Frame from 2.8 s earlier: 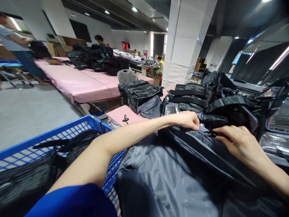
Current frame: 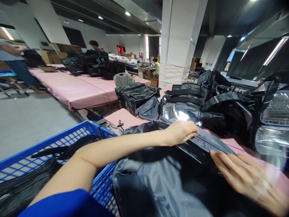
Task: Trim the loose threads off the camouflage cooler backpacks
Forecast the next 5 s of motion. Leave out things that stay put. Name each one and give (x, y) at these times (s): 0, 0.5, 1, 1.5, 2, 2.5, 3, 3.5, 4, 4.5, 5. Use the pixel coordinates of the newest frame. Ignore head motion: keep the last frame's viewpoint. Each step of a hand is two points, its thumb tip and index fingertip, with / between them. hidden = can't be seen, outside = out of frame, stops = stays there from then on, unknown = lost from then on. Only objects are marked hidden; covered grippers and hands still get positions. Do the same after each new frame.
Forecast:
camouflage cooler backpack: (190, 175) (188, 174) (188, 176) (186, 176) (184, 174) (182, 170) (181, 169) (183, 173) (181, 175) (178, 175) (175, 182)
black thread snips: hidden hidden (223, 164) (210, 143) (209, 145) (201, 137) (197, 136) (209, 150) (207, 148) (215, 163) (215, 168)
left hand: (197, 136)/(196, 137) (198, 138)/(195, 138) (198, 141)/(198, 141) (200, 140)/(198, 142) (186, 132)/(185, 133) (187, 129)/(186, 132) (186, 130)/(185, 133) (196, 144)/(194, 144) (198, 140)/(196, 142) (192, 146)/(190, 141) (181, 159)/(179, 159)
right hand: (228, 160)/(213, 159) (232, 163)/(207, 158) (231, 156)/(218, 148) (217, 145)/(214, 141) (216, 146)/(214, 144) (213, 140)/(205, 137) (202, 138)/(200, 135) (219, 153)/(215, 149) (217, 151)/(214, 147) (214, 158)/(209, 153) (229, 168)/(209, 157)

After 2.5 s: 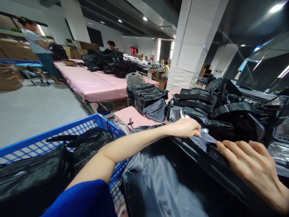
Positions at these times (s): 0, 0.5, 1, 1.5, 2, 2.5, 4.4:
camouflage cooler backpack: (192, 175) (191, 173) (192, 178) (192, 180) (187, 179) (184, 186) (182, 184)
black thread snips: (214, 145) (209, 143) (222, 159) (220, 156) (227, 174) (226, 179) (244, 185)
left hand: (199, 134)/(197, 137) (198, 136)/(196, 138) (208, 151)/(205, 150) (211, 147)/(207, 149) (204, 152)/(201, 147) (192, 163)/(189, 164) (198, 168)/(196, 186)
right hand: (228, 149)/(219, 145) (215, 145)/(212, 142) (232, 164)/(229, 158) (231, 161)/(227, 156) (226, 168)/(220, 162) (242, 180)/(221, 166) (235, 182)/(240, 187)

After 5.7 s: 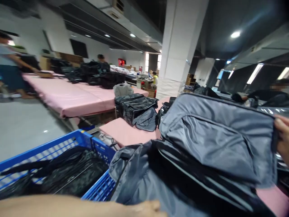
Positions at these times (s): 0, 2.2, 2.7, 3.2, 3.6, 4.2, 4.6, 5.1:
camouflage cooler backpack: (194, 169) (196, 206) (195, 193) (234, 183) (239, 188) (232, 172) (223, 166) (236, 172)
black thread snips: hidden (268, 162) outside outside outside outside (274, 174) (248, 148)
left hand: outside (243, 180)/(234, 164) (224, 133)/(217, 136) unknown

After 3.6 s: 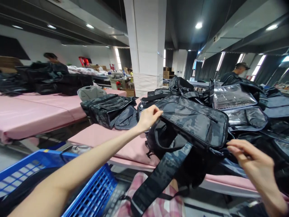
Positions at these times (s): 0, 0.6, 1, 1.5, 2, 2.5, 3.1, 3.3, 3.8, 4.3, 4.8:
camouflage cooler backpack: (187, 142) (187, 134) (179, 131) (185, 132) (180, 137) (186, 134) (187, 131) (187, 132) (184, 134) (183, 133) (187, 136)
black thread snips: (235, 151) (213, 133) (201, 123) (187, 112) (176, 140) (165, 169) (172, 168) (188, 158) (239, 140) (231, 113) (243, 99)
left hand: (163, 110)/(160, 112) (190, 154)/(193, 141) (188, 146)/(193, 132) (184, 139)/(190, 134) (176, 126)/(182, 123) (189, 129)/(195, 130) (169, 109)/(173, 109) (156, 117)/(165, 114) (164, 100)/(159, 108) (162, 100)/(160, 106) (173, 89)/(170, 95)
right hand: (227, 145)/(227, 143) (182, 94)/(184, 93) (159, 108)/(161, 111) (187, 108)/(182, 105) (175, 157)/(166, 148) (173, 158)/(167, 159) (180, 156)/(171, 156) (188, 153)/(179, 149) (227, 131)/(226, 125) (220, 110)/(222, 115) (229, 97)/(227, 104)

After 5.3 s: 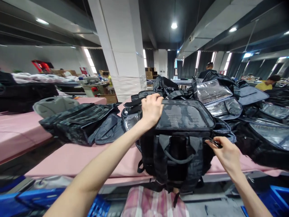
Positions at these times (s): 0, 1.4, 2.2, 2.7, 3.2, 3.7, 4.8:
camouflage cooler backpack: (176, 142) (179, 140) (185, 140) stops
black thread snips: (215, 143) (219, 140) (229, 144) (216, 162) (212, 163) (211, 167) (215, 166)
left hand: (165, 108)/(165, 103) (203, 129)/(201, 132) (195, 131)/(194, 133) (188, 156)/(193, 154) (191, 156)/(190, 158) (195, 161)/(194, 154) (200, 160)/(199, 153)
right hand: (210, 141)/(214, 141) (218, 140)/(218, 136) (224, 143)/(224, 139) (208, 159)/(209, 154) (204, 161)/(205, 154) (205, 166)/(206, 158) (208, 163)/(210, 155)

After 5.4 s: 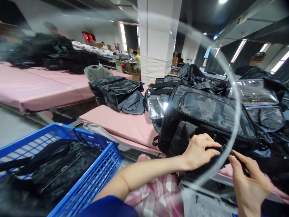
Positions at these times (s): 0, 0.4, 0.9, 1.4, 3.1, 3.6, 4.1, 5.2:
camouflage cooler backpack: (210, 133) (208, 130) (206, 130) (205, 130) (179, 143) (178, 142) (176, 144) (175, 144)
black thread snips: (239, 162) (221, 152) (202, 141) (207, 138) (209, 137) (198, 161) (179, 204) (182, 192)
left hand: (217, 154)/(219, 149) (193, 143)/(186, 139) (196, 142)/(198, 142) (196, 145)/(192, 141) (154, 125)/(151, 121) (154, 124)/(150, 121) (150, 159)/(151, 156) (164, 186)/(164, 184)

